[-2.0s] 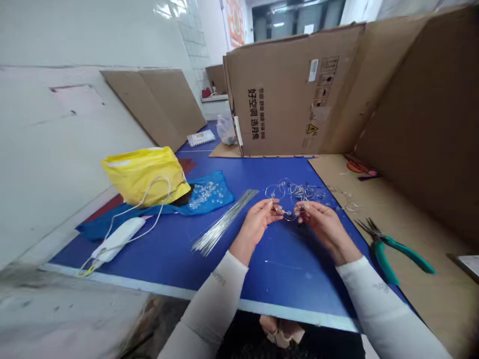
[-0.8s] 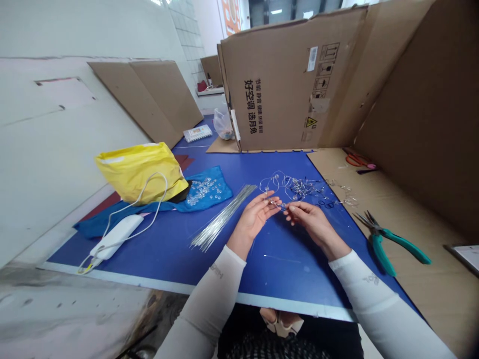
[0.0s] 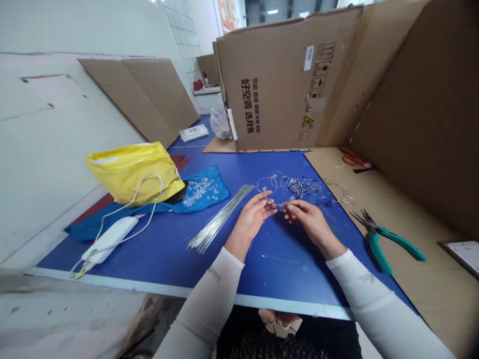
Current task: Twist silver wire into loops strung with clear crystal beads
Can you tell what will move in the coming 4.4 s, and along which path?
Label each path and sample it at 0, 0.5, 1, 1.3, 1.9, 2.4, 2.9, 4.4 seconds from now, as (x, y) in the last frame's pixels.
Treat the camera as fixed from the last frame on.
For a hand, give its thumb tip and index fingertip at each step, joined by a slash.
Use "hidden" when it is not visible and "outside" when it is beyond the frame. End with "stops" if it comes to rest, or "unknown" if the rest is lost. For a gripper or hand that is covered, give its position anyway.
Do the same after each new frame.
looped silver wire with clear crystal beads: (274, 193) (273, 192) (274, 192) (273, 192) (276, 199) (275, 200) (275, 199) (278, 206)
right hand: (287, 206)/(285, 206) (301, 201)/(297, 199) (333, 200)/(331, 201) (326, 196)/(324, 193) (292, 200)/(290, 202) (294, 200)/(290, 200) (295, 198)/(293, 198) (285, 207)/(284, 212)

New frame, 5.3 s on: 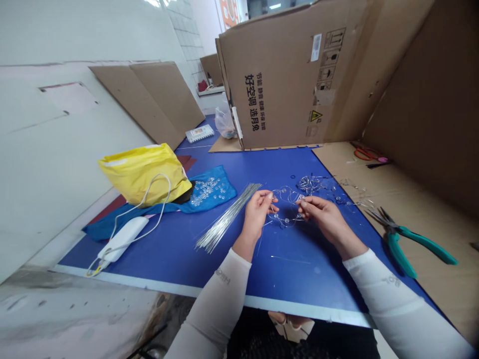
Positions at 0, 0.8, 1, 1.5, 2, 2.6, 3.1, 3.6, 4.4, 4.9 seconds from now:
looped silver wire with clear crystal beads: (285, 205) (286, 208) (285, 211) (283, 216) (282, 218) (283, 218) (290, 228) (290, 227) (288, 218) (291, 219)
left hand: (274, 192)/(271, 195) (277, 199)/(270, 193) (279, 199)/(278, 195) (282, 199)/(280, 205) (280, 198)/(280, 206) (281, 199)/(280, 202) (287, 207)/(287, 208) (286, 202)/(285, 204) (284, 209)/(284, 201) (283, 209)/(284, 206)
right hand: (299, 203)/(297, 205) (299, 204)/(296, 204) (297, 207)/(294, 208) (291, 212)/(291, 202) (292, 212)/(290, 202) (295, 206)/(289, 206) (296, 204)/(292, 211) (296, 204)/(293, 209) (293, 213)/(289, 203) (295, 209)/(293, 204)

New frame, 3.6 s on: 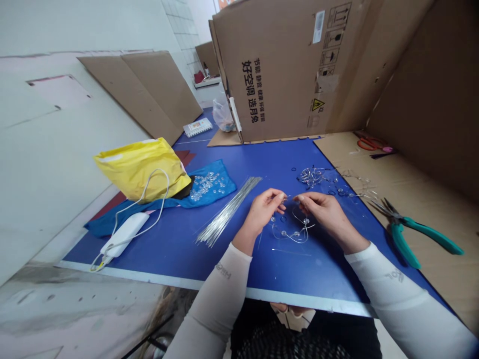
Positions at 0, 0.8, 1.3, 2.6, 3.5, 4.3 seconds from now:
looped silver wire with clear crystal beads: (290, 219) (289, 210) (292, 212) (290, 209) (290, 205) (286, 205)
left hand: (286, 195)/(285, 197) (284, 202)/(285, 194) (283, 202)/(285, 199) (279, 190)/(280, 194) (289, 202)/(283, 188) (274, 187)/(274, 186)
right hand: (297, 197)/(293, 202) (294, 205)/(290, 196) (296, 202)/(294, 196) (303, 194)/(295, 197) (302, 197)/(296, 192) (307, 191)/(296, 187)

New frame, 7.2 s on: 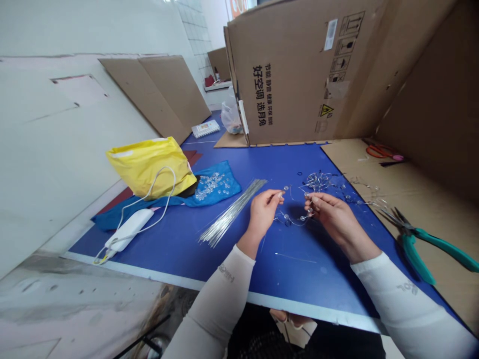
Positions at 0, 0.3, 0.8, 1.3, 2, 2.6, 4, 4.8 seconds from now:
left hand: (280, 193)/(285, 193) (283, 193)/(286, 194) (286, 198)/(285, 194) (287, 200)/(288, 193) (293, 205)/(289, 189) (287, 201)/(286, 189) (284, 195)/(281, 189) (288, 196)/(292, 192)
right hand: (310, 197)/(308, 197) (311, 197)/(308, 196) (309, 199)/(300, 197) (311, 197)/(303, 195) (309, 198)/(304, 197) (313, 196)/(307, 196) (310, 196)/(306, 193) (323, 186)/(307, 195)

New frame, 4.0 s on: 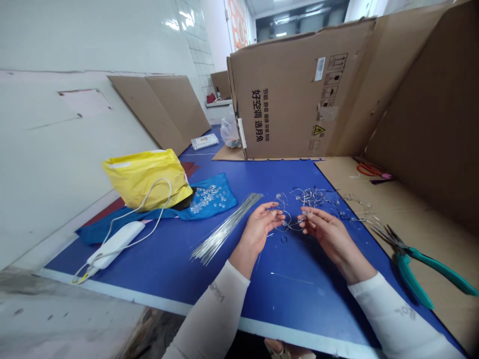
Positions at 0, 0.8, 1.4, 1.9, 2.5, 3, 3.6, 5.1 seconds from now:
looped silver wire with clear crystal beads: (290, 213) (296, 222) (295, 223) (294, 224) (292, 224) (291, 224) (291, 224) (291, 217)
left hand: (280, 211)/(277, 204) (284, 212)/(288, 207) stops
right hand: (305, 213)/(302, 209) (318, 202)/(302, 211) (316, 205)/(306, 215) (315, 204)/(300, 220) (309, 216)/(301, 209) (304, 214)/(303, 206) (310, 211)/(304, 208) (298, 223)/(298, 207)

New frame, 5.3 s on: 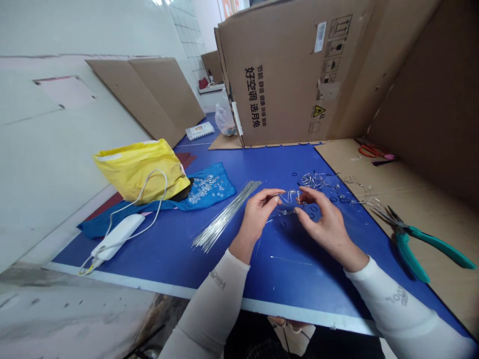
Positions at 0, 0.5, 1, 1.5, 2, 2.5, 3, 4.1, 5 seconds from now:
looped silver wire with clear crystal beads: (289, 201) (290, 207) (288, 212) (281, 218) (284, 219) (285, 211) (286, 210) (292, 217) (284, 212)
left hand: (280, 198)/(283, 191) (283, 198)/(284, 196) (283, 196)/(285, 199) (281, 195)/(284, 207) (279, 198)/(279, 195) (282, 201)/(280, 191) (279, 200)/(280, 191) (286, 201)/(283, 193) (274, 190)/(278, 194)
right hand: (297, 208)/(297, 188) (295, 208)/(293, 191) (295, 209)/(295, 191) (291, 214)/(288, 200) (299, 204)/(292, 201) (303, 201)/(296, 195) (305, 201)/(296, 199) (302, 200)/(299, 199) (296, 203)/(294, 197)

